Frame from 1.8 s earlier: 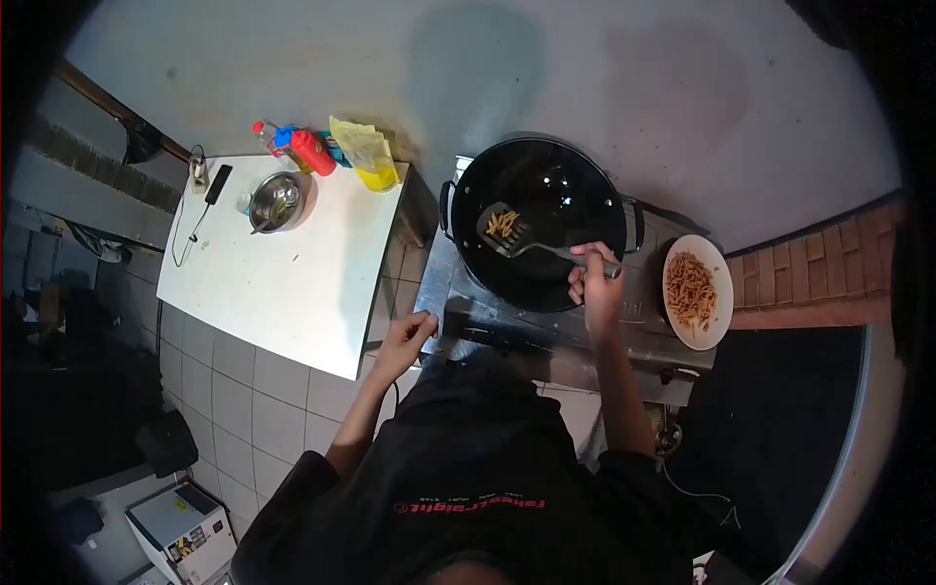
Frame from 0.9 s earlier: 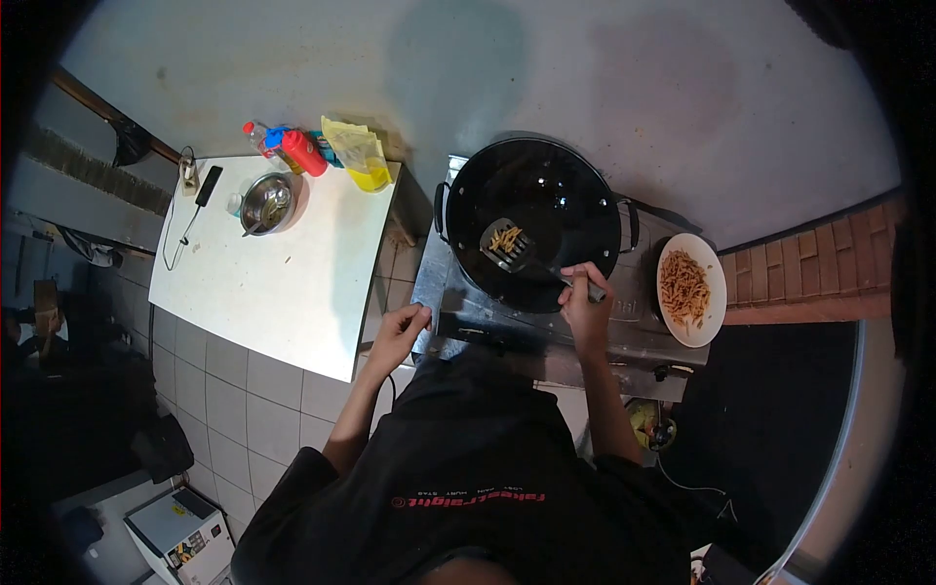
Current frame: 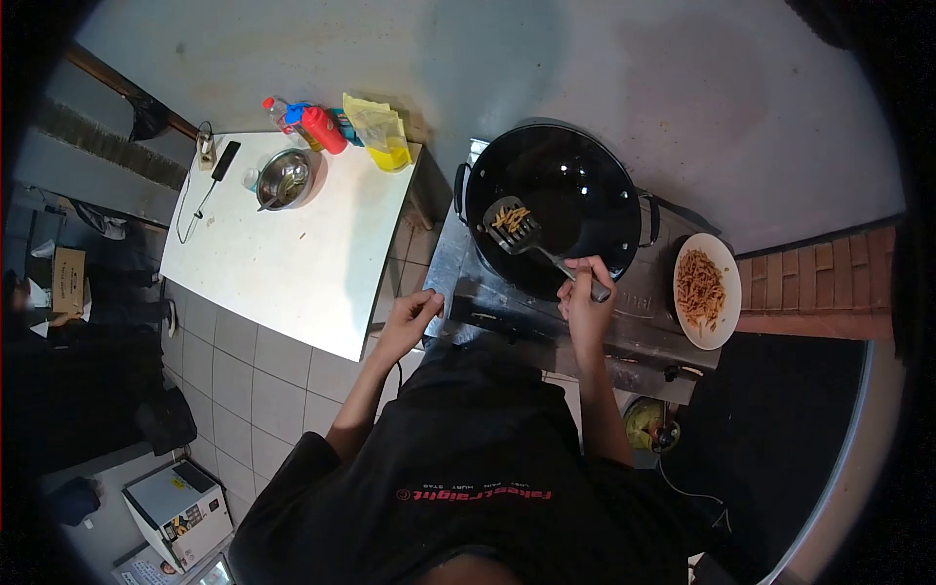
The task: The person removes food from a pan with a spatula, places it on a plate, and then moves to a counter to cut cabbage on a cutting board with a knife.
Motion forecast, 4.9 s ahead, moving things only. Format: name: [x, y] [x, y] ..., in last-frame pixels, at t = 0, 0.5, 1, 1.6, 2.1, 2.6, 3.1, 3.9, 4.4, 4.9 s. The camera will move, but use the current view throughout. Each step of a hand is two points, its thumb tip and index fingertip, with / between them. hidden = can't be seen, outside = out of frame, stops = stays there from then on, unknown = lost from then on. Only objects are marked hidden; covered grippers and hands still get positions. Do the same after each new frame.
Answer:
slotted metal spatula: [538, 250] [539, 252] [537, 254] [542, 258] [545, 262] [529, 251] [517, 249] [525, 265] [543, 284] [552, 292]
scoop of fried food strips: [510, 219] [508, 219] [508, 223] [511, 227] [517, 234] [507, 218] [503, 207] [507, 220] [519, 246] [526, 254]
left hand: [440, 297]/[436, 318] [438, 303]/[435, 324] [437, 314]/[437, 335] [437, 328]/[438, 346] [441, 329]/[438, 350] [437, 318]/[434, 338] [425, 290]/[421, 312] [408, 272]/[401, 297] [427, 276]/[421, 301] [445, 287]/[442, 309]
right hand: [580, 259]/[566, 267] [577, 266]/[562, 273] [578, 270]/[565, 277] [579, 274]/[566, 279] [579, 270]/[567, 277] [559, 264]/[554, 271] [536, 270]/[531, 277] [548, 309]/[541, 309] [561, 342]/[558, 337] [568, 351]/[566, 345]

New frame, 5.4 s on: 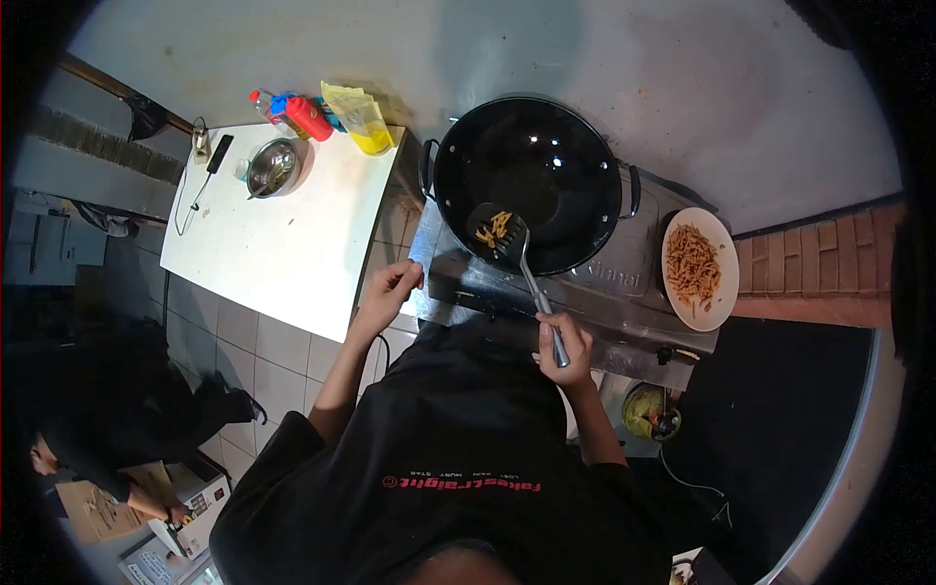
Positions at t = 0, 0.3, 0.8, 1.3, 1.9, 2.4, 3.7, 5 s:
left hand: [419, 266]/[419, 290] [418, 270]/[418, 293] [415, 264]/[415, 289] [445, 243]/[441, 243] [495, 236]/[504, 210] [487, 237]/[498, 213] [416, 268]/[429, 262] [431, 338]/[418, 338]
right hand: [544, 326]/[543, 320] [545, 324]/[544, 318] [551, 306]/[552, 306] [553, 309]/[554, 292] [554, 306]/[555, 290] [554, 307]/[555, 291] [551, 325]/[550, 310] [554, 326]/[553, 311]

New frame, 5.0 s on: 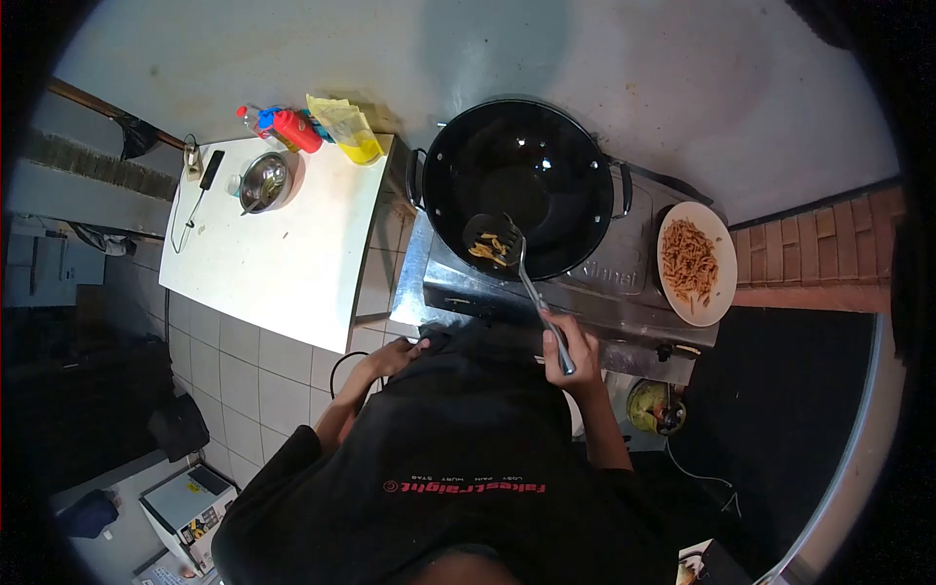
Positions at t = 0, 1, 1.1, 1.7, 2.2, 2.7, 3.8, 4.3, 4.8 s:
slotted metal spatula: [522, 272] [519, 273] [519, 274] [520, 274] [521, 275] [521, 276] [507, 270] [497, 260] [498, 257]
left hand: [428, 346]/[416, 346] [434, 301]/[428, 278] [434, 302]/[428, 280] [433, 301]/[429, 281] [435, 302]/[431, 282] [437, 305]/[432, 283] [429, 299]/[429, 276] [440, 276]/[441, 253] [444, 268]/[440, 245]

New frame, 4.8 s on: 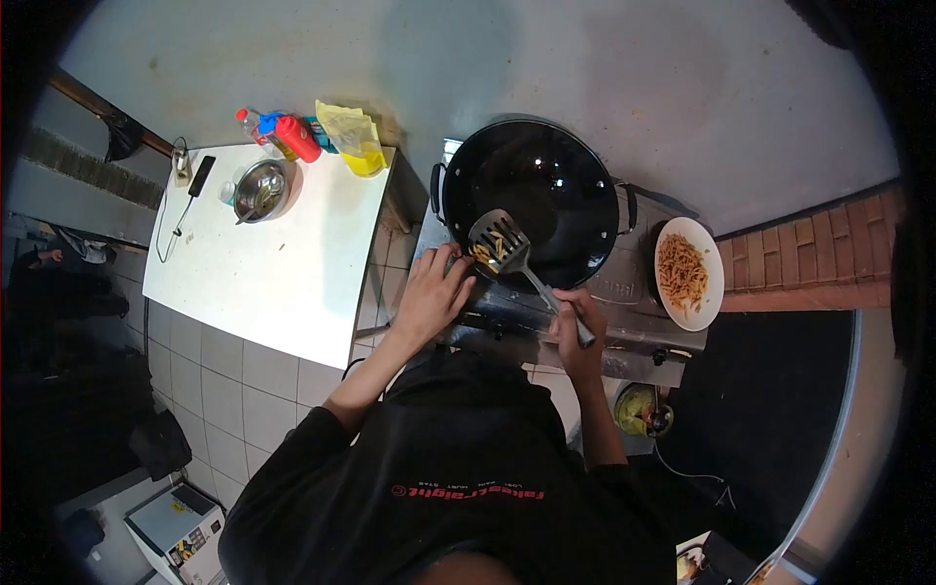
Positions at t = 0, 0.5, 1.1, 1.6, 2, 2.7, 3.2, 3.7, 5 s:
slotted metal spatula: [526, 271] [528, 268] [516, 249] [505, 247] [510, 250] [636, 273] [730, 299] [730, 297] [550, 214]
scoop of fried food strips: [490, 252] [487, 245] [478, 226] [469, 223] [470, 225] [584, 236] [699, 289] [699, 289] hidden
left hand: [470, 282]/[467, 259] [457, 268]/[454, 251] [450, 271]/[452, 256] [450, 255]/[451, 235] [452, 252]/[452, 231] [468, 282]/[464, 268] [549, 313]/[547, 299] [578, 334]/[576, 323] [424, 313]/[419, 306]
right hand: [565, 303]/[555, 300] [564, 293]/[553, 288] [548, 261]/[539, 260] [548, 257]/[540, 256] [553, 260]/[543, 259] [690, 304]/[670, 296] [726, 331]/[729, 320] [711, 352]/[717, 328] [579, 183]/[570, 195]

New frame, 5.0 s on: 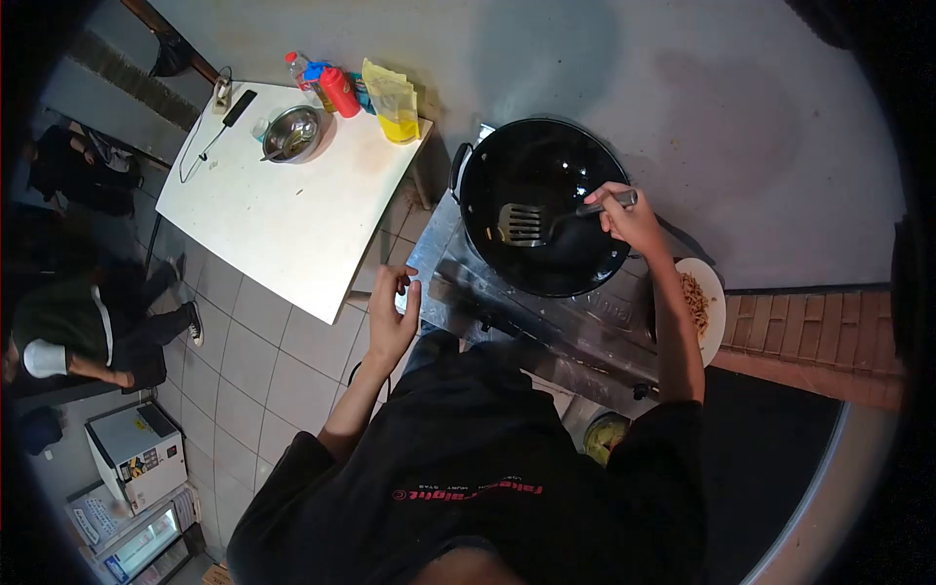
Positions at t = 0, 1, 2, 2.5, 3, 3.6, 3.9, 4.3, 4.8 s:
slotted metal spatula: [565, 218] [524, 210] [498, 192] [481, 175] [469, 165] [473, 162] [480, 182] [466, 155] [453, 157]
small leftover fried food bits: [490, 234] [482, 224] [476, 214] [473, 213] [471, 213] [472, 212] [472, 212] [471, 214] hidden
left hand: [415, 283]/[413, 275] [431, 257]/[431, 252] [429, 248]/[429, 242] [423, 244]/[423, 240] [418, 244]/[418, 240] [412, 242]/[412, 238] stops
right hand: [600, 195]/[589, 205] [536, 199]/[542, 204] [501, 177]/[517, 186] [470, 168]/[490, 174] [461, 161]/[481, 169] [463, 157]/[484, 167] [474, 152]/[492, 163] [460, 156]/[478, 164] [448, 159]/[467, 165]

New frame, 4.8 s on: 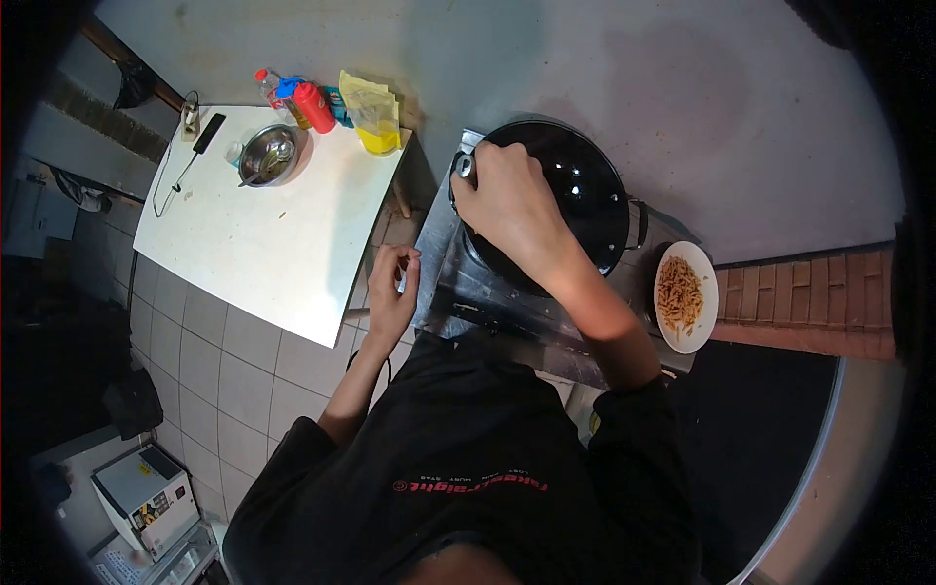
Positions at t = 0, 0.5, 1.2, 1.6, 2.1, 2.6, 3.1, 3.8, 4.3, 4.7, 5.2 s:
slotted metal spatula: [465, 173] [460, 171] [459, 170] [502, 200] [539, 229] [703, 293] [715, 327] [588, 238] [557, 235] [556, 254] [556, 254]
small leftover fried food bits: hidden hidden hidden [472, 225] [481, 231] [668, 249] hidden hidden hidden hidden hidden
left hand: [414, 258]/[414, 255] [413, 257]/[413, 254] [408, 257]/[408, 253] [403, 260]/[402, 255] [405, 264]/[404, 262] [485, 299]/[490, 296] [568, 333]/[572, 328] [487, 339]/[485, 334] [423, 337]/[420, 340] [524, 453]/[554, 455] outside
right hand: [462, 175]/[478, 179] [455, 173]/[472, 175] [452, 176]/[470, 175] [500, 171]/[516, 180] [600, 195]/[586, 205] [754, 336]/[738, 329] [702, 378]/[708, 364] [639, 253]/[620, 258] [599, 284]/[605, 279] [496, 469]/[527, 449] outside

